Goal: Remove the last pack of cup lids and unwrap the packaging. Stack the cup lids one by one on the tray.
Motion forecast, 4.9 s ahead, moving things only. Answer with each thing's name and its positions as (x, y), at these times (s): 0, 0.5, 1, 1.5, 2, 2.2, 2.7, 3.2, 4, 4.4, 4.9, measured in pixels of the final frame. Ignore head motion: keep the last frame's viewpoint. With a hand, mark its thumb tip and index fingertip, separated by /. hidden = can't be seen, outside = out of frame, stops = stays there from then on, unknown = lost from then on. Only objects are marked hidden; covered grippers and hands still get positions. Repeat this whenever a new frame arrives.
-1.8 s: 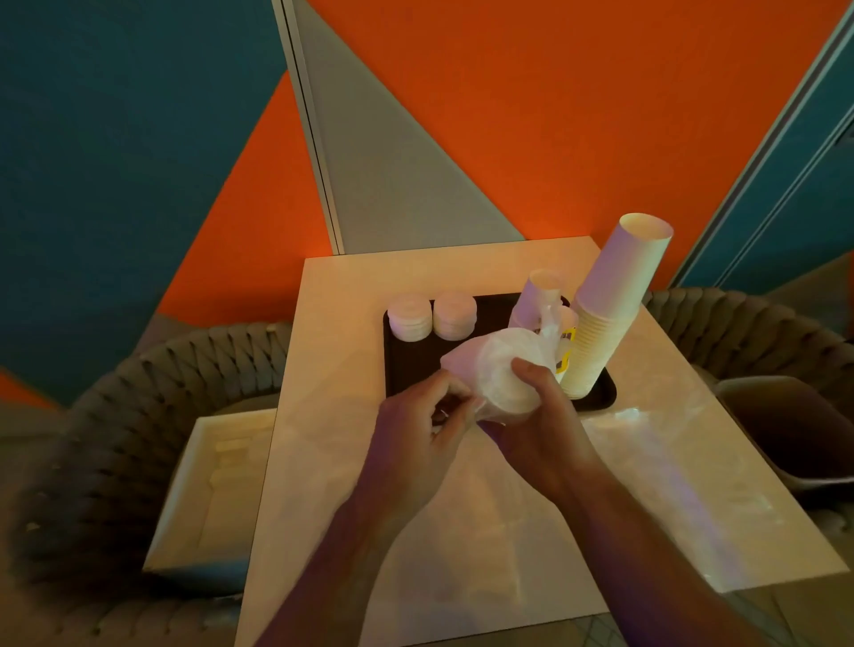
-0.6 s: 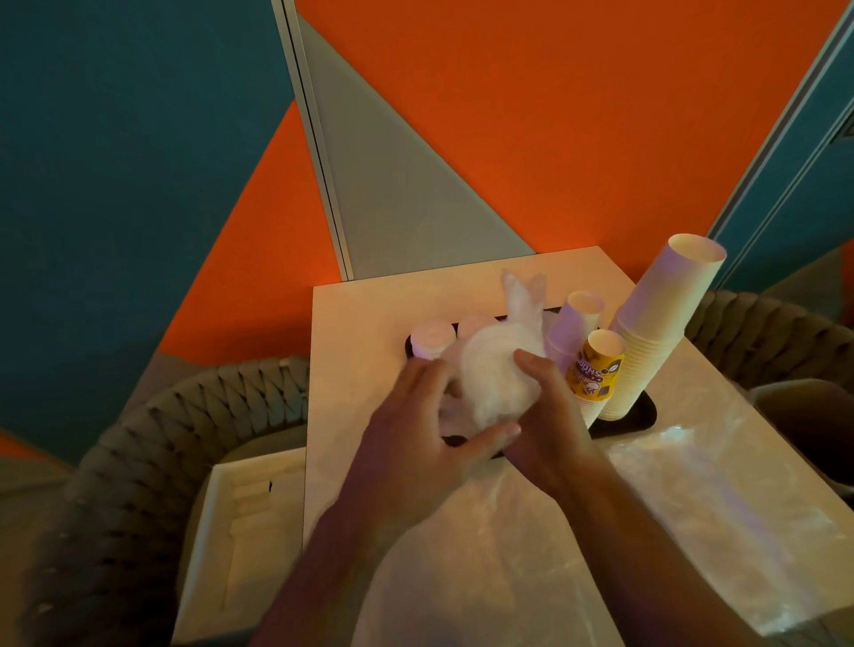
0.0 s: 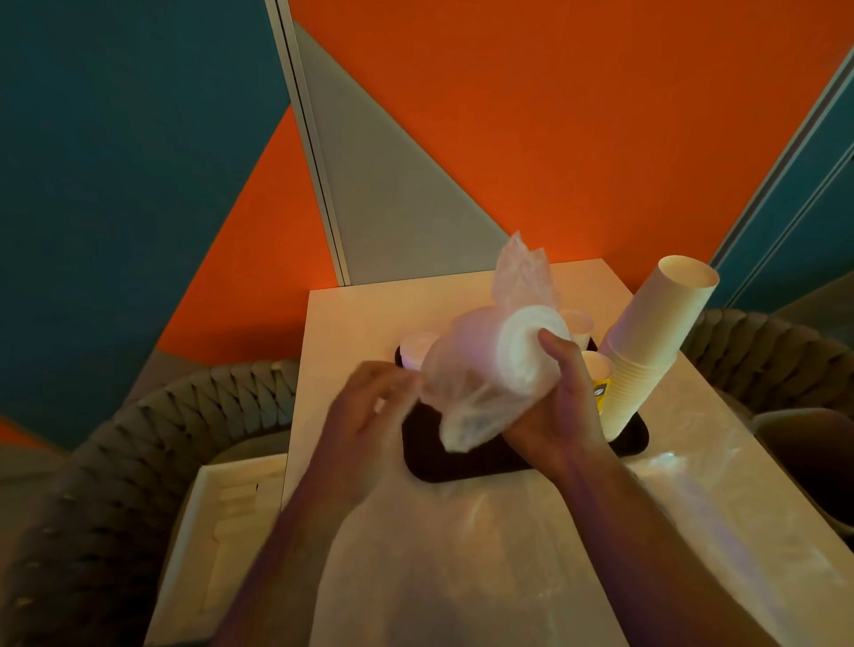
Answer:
stack of white cup lids: (518, 350) (535, 326) (451, 359) (422, 357) (396, 351) (407, 360) (387, 368) (413, 397) (356, 420) (309, 442) (310, 446)
clear plastic lid wrapper: (480, 374) (502, 376) (473, 420) (476, 417) (455, 412) (460, 415) (436, 423) (428, 469) (392, 478) (334, 501) (326, 510)
translucent cup lid: hidden hidden hidden hidden hidden hidden hidden (414, 396) (425, 375) (442, 443) (440, 453)
left hand: (431, 373)/(434, 376) (464, 438)/(466, 439) (468, 339)/(415, 310) (423, 336)/(423, 329) (395, 336)/(420, 325) (412, 345)/(403, 326) (375, 345)/(418, 343) (423, 374)/(399, 347) (362, 398)/(341, 377) (311, 420)/(289, 403) (319, 422)/(295, 404)
right hand: (528, 333)/(480, 322) (544, 314)/(501, 307) (449, 352)/(463, 325) (468, 365)/(466, 344) (481, 402)/(460, 400) (453, 395)/(465, 331) (468, 428)/(450, 434) (448, 374)/(450, 363) (440, 376)/(434, 372) (442, 463)/(433, 442) (415, 411)/(402, 404)

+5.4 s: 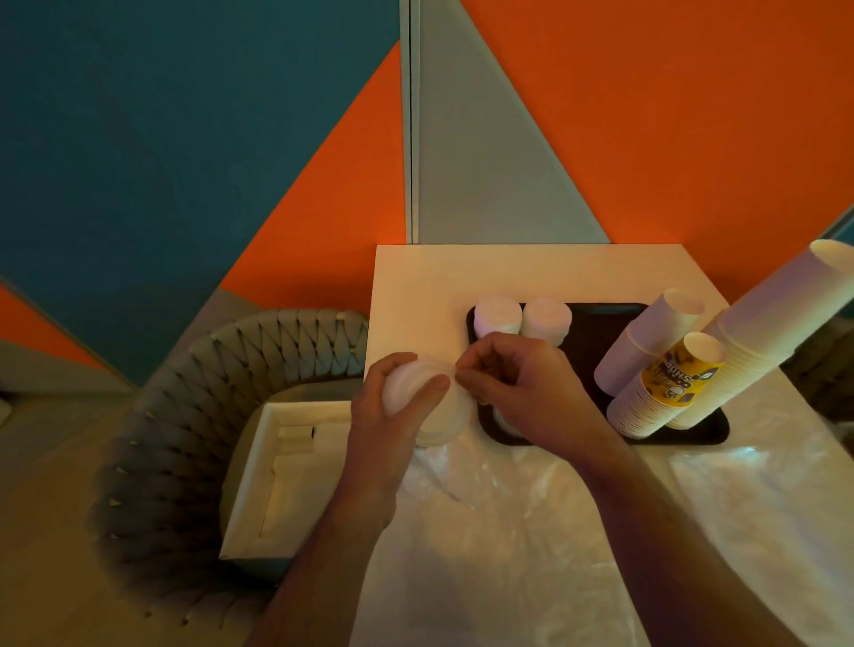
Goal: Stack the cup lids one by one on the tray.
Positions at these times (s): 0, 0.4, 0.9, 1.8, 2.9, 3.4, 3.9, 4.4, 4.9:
stack of white cup lids: (416, 403) (425, 407) (439, 400) (450, 389) (470, 386) (469, 388) (456, 383) stops
clear plastic lid wrapper: (434, 471) (444, 476) (457, 464) (472, 452) (496, 445) (496, 444) (478, 438) (481, 433) (476, 442)
translucent cup lid: (430, 399) (450, 396) (538, 364) (518, 416) (532, 407) (532, 407) (532, 407) hidden hidden
translucent cup lid: hidden hidden hidden hidden (487, 376) (499, 353) (524, 374) (517, 415) (516, 411)
left hand: (446, 376)/(416, 349) (464, 379)/(431, 351) (451, 384)/(434, 354) (452, 380)/(441, 350) (504, 362)/(454, 328) (485, 360)/(465, 337) (456, 368)/(443, 341) (454, 360)/(435, 335) (449, 365)/(433, 339)
right hand: (458, 371)/(457, 370) (470, 384)/(469, 366) (551, 361)/(539, 357) (520, 426)/(514, 407) (507, 347)/(507, 348) (513, 354)/(501, 345) (533, 383)/(513, 369) (518, 431)/(506, 413) (516, 422)/(505, 411)

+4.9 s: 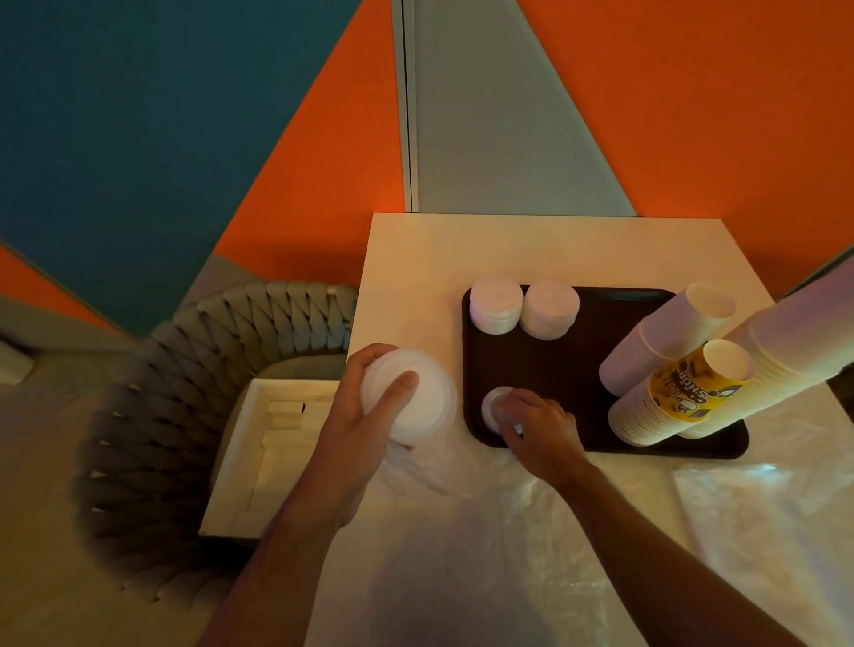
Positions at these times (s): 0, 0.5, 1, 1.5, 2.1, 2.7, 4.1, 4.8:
stack of white cup lids: (408, 396) (423, 399) (428, 405) (433, 406) (433, 403) (405, 402) (424, 402) (420, 406)
clear plastic lid wrapper: (434, 467) (442, 474) (448, 484) (455, 486) (458, 478) (417, 472) (443, 481) (441, 483)
translucent cup lid: hidden (422, 398) (428, 405) (437, 405) (461, 386) (509, 382) (505, 429) (505, 429)
translucent cup lid: hidden hidden hidden hidden hidden (405, 402) (427, 399) (467, 361)
left hand: (410, 375)/(393, 343) (425, 373)/(421, 347) (438, 372)/(423, 338) (445, 380)/(434, 345) (458, 367)/(434, 339) (414, 381)/(400, 351) (446, 379)/(426, 344) (448, 373)/(425, 345)
right hand: (502, 422)/(493, 409) (446, 370)/(443, 355) (447, 384)/(461, 371) (472, 365)/(470, 364) (475, 363)/(475, 348) (514, 395)/(498, 380) (456, 376)/(456, 371) (479, 369)/(475, 352)

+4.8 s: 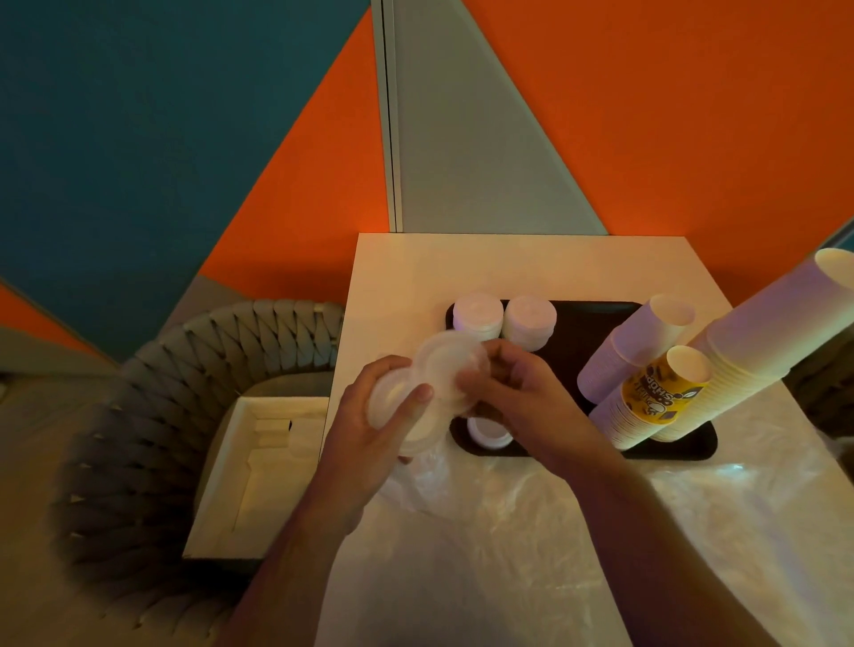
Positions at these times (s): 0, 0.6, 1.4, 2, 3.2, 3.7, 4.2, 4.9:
stack of white cup lids: (406, 411) (388, 412) (398, 410) (414, 406) (419, 411) (395, 414) (385, 415) (401, 413)
clear plastic lid wrapper: (427, 483) (405, 479) (411, 477) (458, 477) (441, 492) (407, 492) (399, 491) (421, 497)
translucent cup lid: (450, 370) (495, 413) (491, 425) (491, 425) (491, 425) (491, 425) hidden hidden
translucent cup lid: hidden hidden hidden (414, 406) (441, 401) (495, 379) (491, 421) (490, 427)
left hand: (431, 379)/(410, 355) (407, 401)/(371, 362) (422, 411)/(380, 366) (422, 407)/(409, 362) (447, 396)/(419, 360) (413, 397)/(392, 365) (402, 397)/(382, 366) (422, 399)/(399, 360)
right hand: (461, 376)/(456, 361) (498, 431)/(488, 409) (484, 382)/(473, 367) (446, 416)/(440, 393) (453, 396)/(449, 371) (508, 385)/(492, 370) (487, 451)/(481, 417) (456, 363)/(445, 353)

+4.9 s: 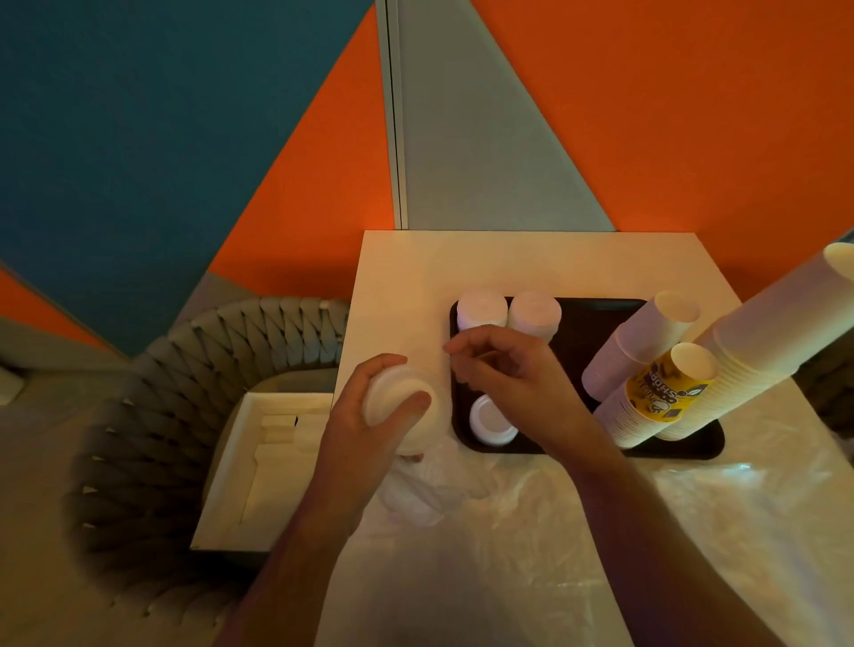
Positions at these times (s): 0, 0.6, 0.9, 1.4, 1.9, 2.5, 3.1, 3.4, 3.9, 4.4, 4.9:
stack of white cup lids: (402, 407) (404, 406) (403, 408) (382, 406) (380, 405) (395, 409) (413, 412) (405, 414) (383, 417) (369, 416) (377, 418)
clear plastic lid wrapper: (420, 491) (427, 488) (425, 489) (397, 484) (392, 484) (402, 494) (431, 500) (417, 503) (381, 506) (369, 504) (376, 508)
translucent cup lid: (402, 406) (424, 397) (435, 369) (497, 361) (492, 414) (485, 428) (485, 428) (485, 428) (485, 428) hidden hidden
translucent cup lid: hidden hidden hidden hidden hidden (394, 408) (418, 411) (425, 403) (499, 344) (493, 410) (491, 414)
left hand: (422, 394)/(400, 355) (428, 381)/(400, 351) (423, 388)/(398, 352) (386, 388)/(374, 358) (382, 386)/(371, 357) (406, 395)/(405, 363) (429, 392)/(417, 363) (430, 387)/(412, 359) (398, 401)/(393, 373) (382, 401)/(376, 373) (394, 406)/(386, 374)
right hand: (456, 358)/(445, 348) (449, 371)/(449, 364) (447, 376)/(447, 360) (511, 371)/(497, 352) (485, 438)/(489, 405) (462, 365)/(453, 354) (452, 376)/(447, 382) (434, 392)/(432, 364) (509, 345)/(498, 338) (491, 433)/(490, 405) (492, 433)/(489, 400)

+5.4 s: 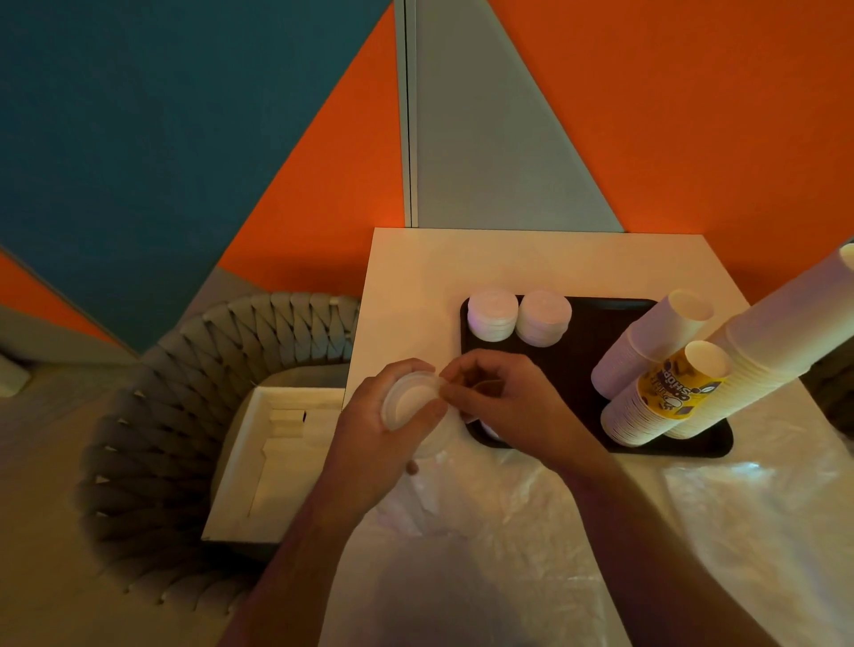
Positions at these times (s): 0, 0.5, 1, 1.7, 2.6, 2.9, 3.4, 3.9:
clear plastic lid wrapper: (427, 496) (424, 495) (421, 487) (414, 482) (433, 484) (431, 482) (419, 486) (425, 487)
translucent cup lid: (418, 407) (437, 400) (490, 348) (504, 405) (505, 406) (505, 406) (505, 406) hidden
translucent cup lid: hidden hidden hidden hidden (433, 398) (449, 387) (514, 356) (502, 406)
left hand: (441, 398)/(431, 366) (446, 397)/(427, 359) (439, 397)/(422, 352) (428, 391)/(414, 351) (447, 399)/(432, 354) (452, 396)/(429, 351) (432, 400)/(415, 356) (430, 402)/(414, 361)
right hand: (441, 386)/(440, 382) (457, 377)/(456, 374) (498, 347)/(488, 342) (498, 430)/(498, 398) (456, 367)/(454, 372) (448, 382)/(446, 352) (516, 358)/(500, 345) (496, 428)/(498, 394)

